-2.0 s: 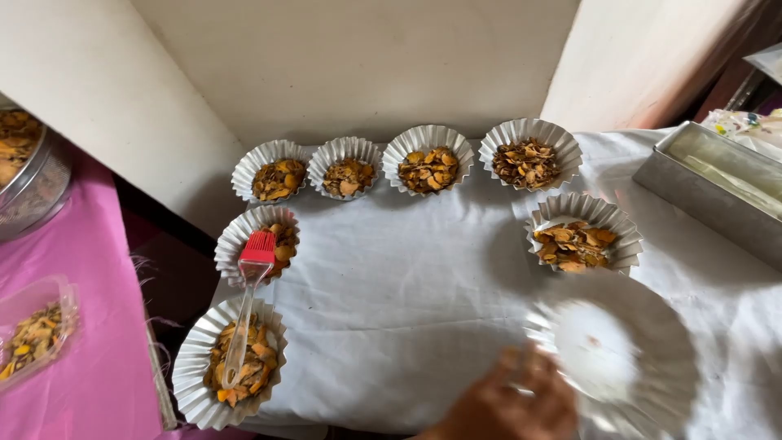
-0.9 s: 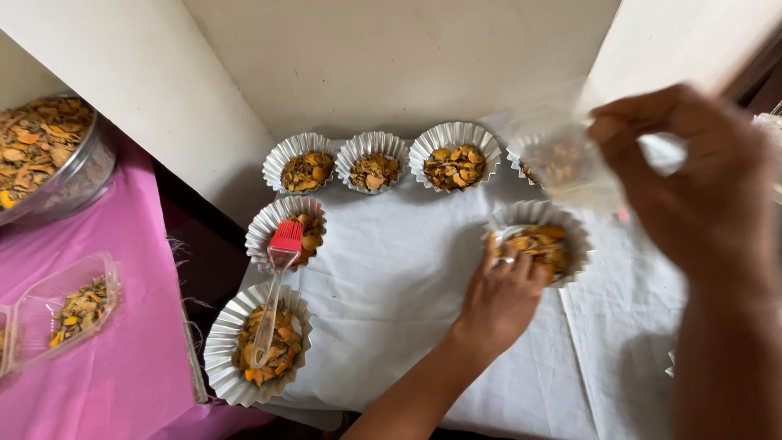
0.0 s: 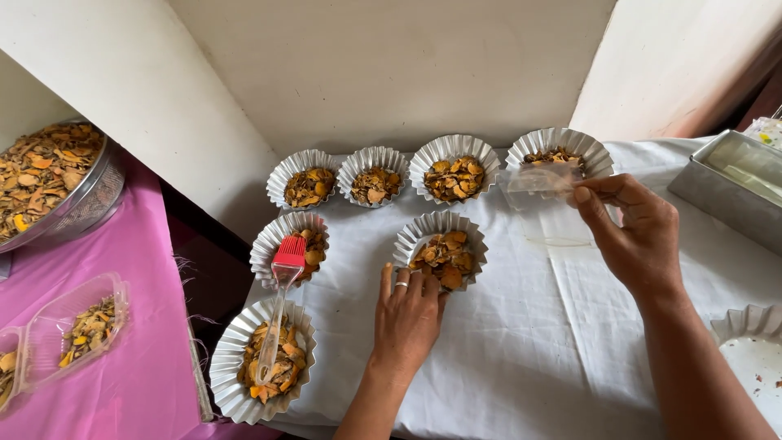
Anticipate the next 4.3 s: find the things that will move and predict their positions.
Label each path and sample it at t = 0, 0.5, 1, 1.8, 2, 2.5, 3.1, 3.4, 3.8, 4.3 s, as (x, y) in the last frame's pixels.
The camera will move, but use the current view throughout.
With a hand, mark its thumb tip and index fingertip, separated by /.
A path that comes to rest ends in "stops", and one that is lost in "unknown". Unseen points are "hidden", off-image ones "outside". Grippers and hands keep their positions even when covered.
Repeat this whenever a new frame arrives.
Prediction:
small fluted metal tin: (440, 253) (462, 241) (464, 240) (464, 240) (464, 240) (480, 249) stops
small clear plastic bag: (547, 205) (546, 229) (524, 227) (567, 210) (564, 208) (544, 216) (531, 227) (530, 227) (519, 235) (518, 236)
left hand: (445, 294)/(430, 278) (475, 277)/(463, 256) (488, 225)/(470, 193) (486, 226)/(486, 209) (501, 253)/(485, 239) (488, 244)/(487, 240) (480, 258)/(474, 248) (480, 233)/(479, 228) (500, 240)/(485, 224) (472, 211)/(462, 224)
right hand: (578, 192)/(577, 194) (578, 208)/(566, 209) (566, 206)/(563, 173) (544, 233)/(598, 176) (542, 224)/(584, 170) (535, 235)/(561, 179) (527, 252)/(536, 192) (533, 250)/(537, 191) (524, 258)/(522, 199) (518, 261)/(524, 204)

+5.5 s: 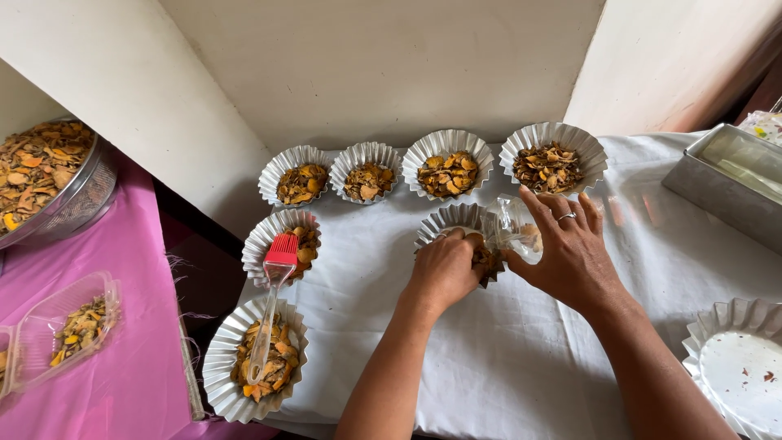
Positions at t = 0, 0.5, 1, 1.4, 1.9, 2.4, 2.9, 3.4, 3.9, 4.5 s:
left hand: (486, 267)/(481, 250) (465, 240)/(469, 234) (476, 235)/(493, 220) (466, 235)/(464, 221) (478, 259)/(469, 257) (480, 219)/(475, 224) (465, 264)/(461, 253) (476, 265)/(466, 263) (464, 230)/(460, 236) (462, 222)/(467, 211)

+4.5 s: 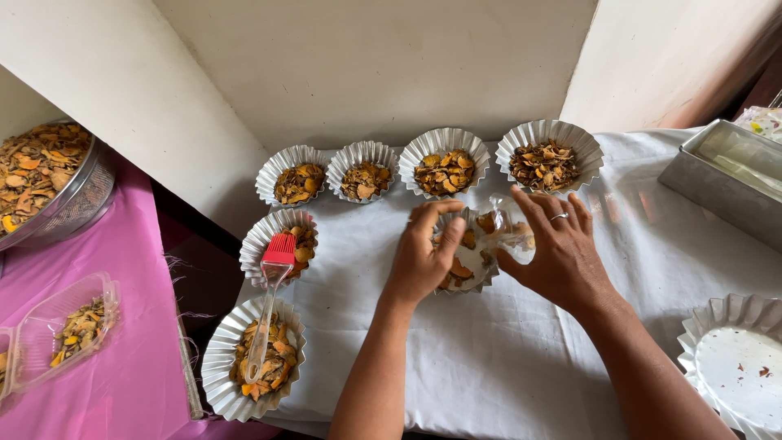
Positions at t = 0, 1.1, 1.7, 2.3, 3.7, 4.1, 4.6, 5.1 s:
small clear plastic bag: (511, 230) (521, 219) (504, 229) (508, 229) (523, 212) (519, 215) (517, 222) (515, 222)
left hand: (458, 219)/(464, 207) (457, 259)/(457, 260) (465, 210)/(467, 207) (478, 218)/(482, 205) (476, 249)/(474, 234) (476, 267)/(476, 249) (457, 210)/(446, 191) (490, 225)/(483, 201)
right hand: (493, 254)/(513, 186) (500, 243)/(530, 179) (491, 257)/(509, 189) (493, 253)/(513, 190) (505, 236)/(537, 176) (499, 239)/(531, 178) (495, 246)/(517, 181) (490, 250)/(519, 182)

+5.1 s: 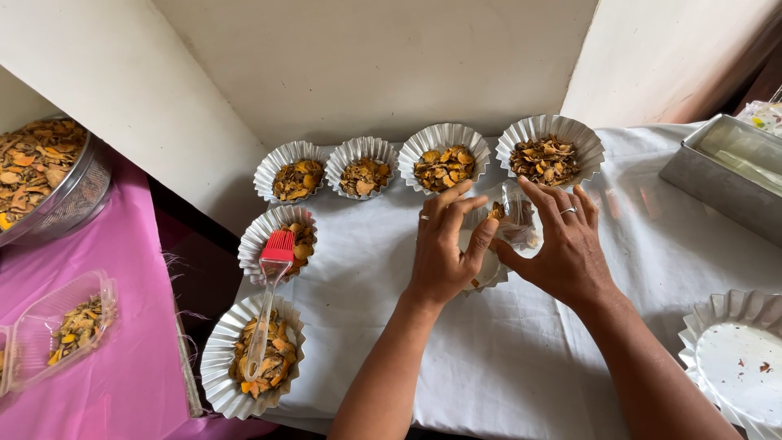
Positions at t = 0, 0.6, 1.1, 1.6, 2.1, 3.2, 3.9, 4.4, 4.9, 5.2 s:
small clear plastic bag: (517, 219) (495, 194) (491, 188) (489, 192) (490, 214) (489, 223) (500, 206) (513, 218) stops
left hand: (493, 222)/(485, 197) (468, 212)/(467, 202) (451, 209)/(448, 199) (458, 209)/(446, 187) (475, 234)/(464, 220) (491, 243)/(488, 221) (466, 219)/(466, 203) (481, 240)/(478, 191) (461, 285)/(457, 261) (459, 271)/(461, 262)
right hand: (491, 247)/(521, 178) (519, 208)/(581, 149) (550, 193)/(550, 187) (540, 199)/(539, 208) (536, 208)/(541, 218) (538, 204)/(530, 206) (531, 195)/(575, 165) (499, 242)/(526, 178) stops

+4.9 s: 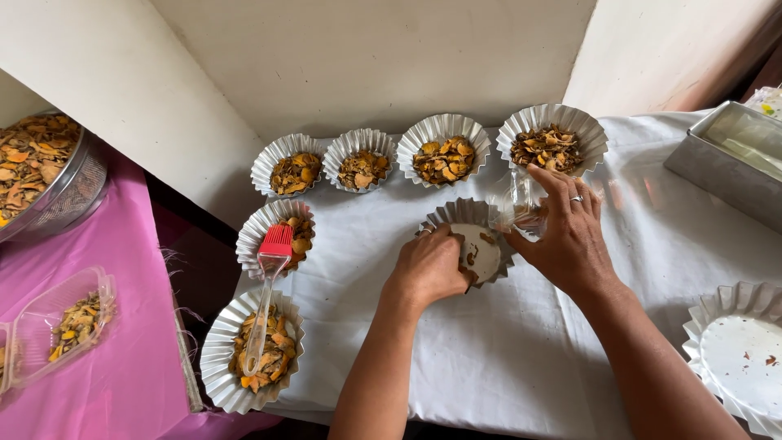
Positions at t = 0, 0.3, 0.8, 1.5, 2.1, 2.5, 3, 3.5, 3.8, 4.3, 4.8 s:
small fluted metal tin: (467, 242) (467, 242) (467, 242) (467, 242) (467, 242) (467, 242) (467, 242) (467, 242) (467, 242) (454, 230) (468, 239)
small clear plastic bag: (519, 205) (519, 207) (511, 213) (515, 211) (528, 201) (525, 203) (517, 207) (508, 218) (514, 213) (519, 211) (525, 205)
left hand: (461, 278)/(457, 253) (459, 264)/(461, 255) (459, 207)/(456, 208) (459, 206)/(466, 184) (458, 258)/(460, 255) (451, 266)/(459, 259) (462, 235)/(462, 232) (469, 215)/(472, 201) (472, 261)/(469, 252) (454, 271)/(460, 261) (475, 285)/(477, 280)
right hand: (505, 234)/(530, 169) (503, 238)/(525, 169) (502, 243)/(514, 174) (497, 240)/(525, 168) (506, 228)/(542, 159) (504, 233)/(536, 164) (507, 239)/(529, 168) (500, 247)/(513, 176) (502, 245)/(521, 173) (506, 240)/(529, 170) (509, 233)/(543, 166)

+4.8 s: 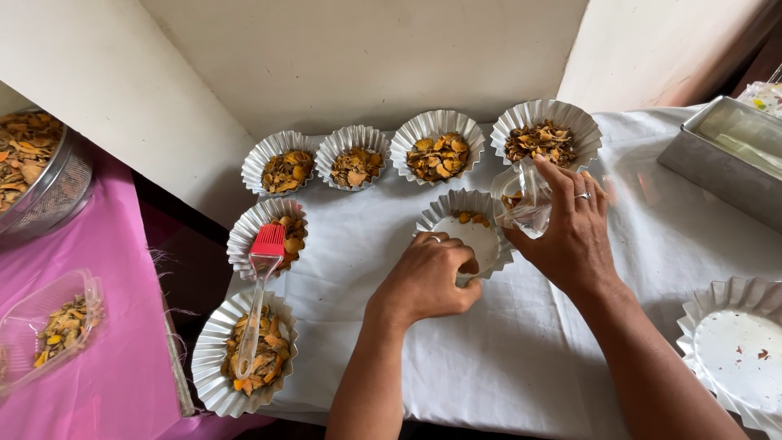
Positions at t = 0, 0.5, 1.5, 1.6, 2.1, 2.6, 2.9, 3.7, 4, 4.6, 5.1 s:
left hand: (472, 281)/(474, 276) (473, 243)/(491, 227) (465, 247)/(480, 229) (466, 247)/(474, 239) (468, 246)/(470, 245) (453, 199)/(457, 196) (486, 200)/(493, 181) (458, 250)/(459, 250) (461, 214)/(463, 208) (510, 230)/(501, 209) (504, 231)/(494, 184)
right hand: (506, 229)/(540, 160) (504, 228)/(536, 160) (500, 231)/(527, 163) (499, 233)/(526, 163) stops

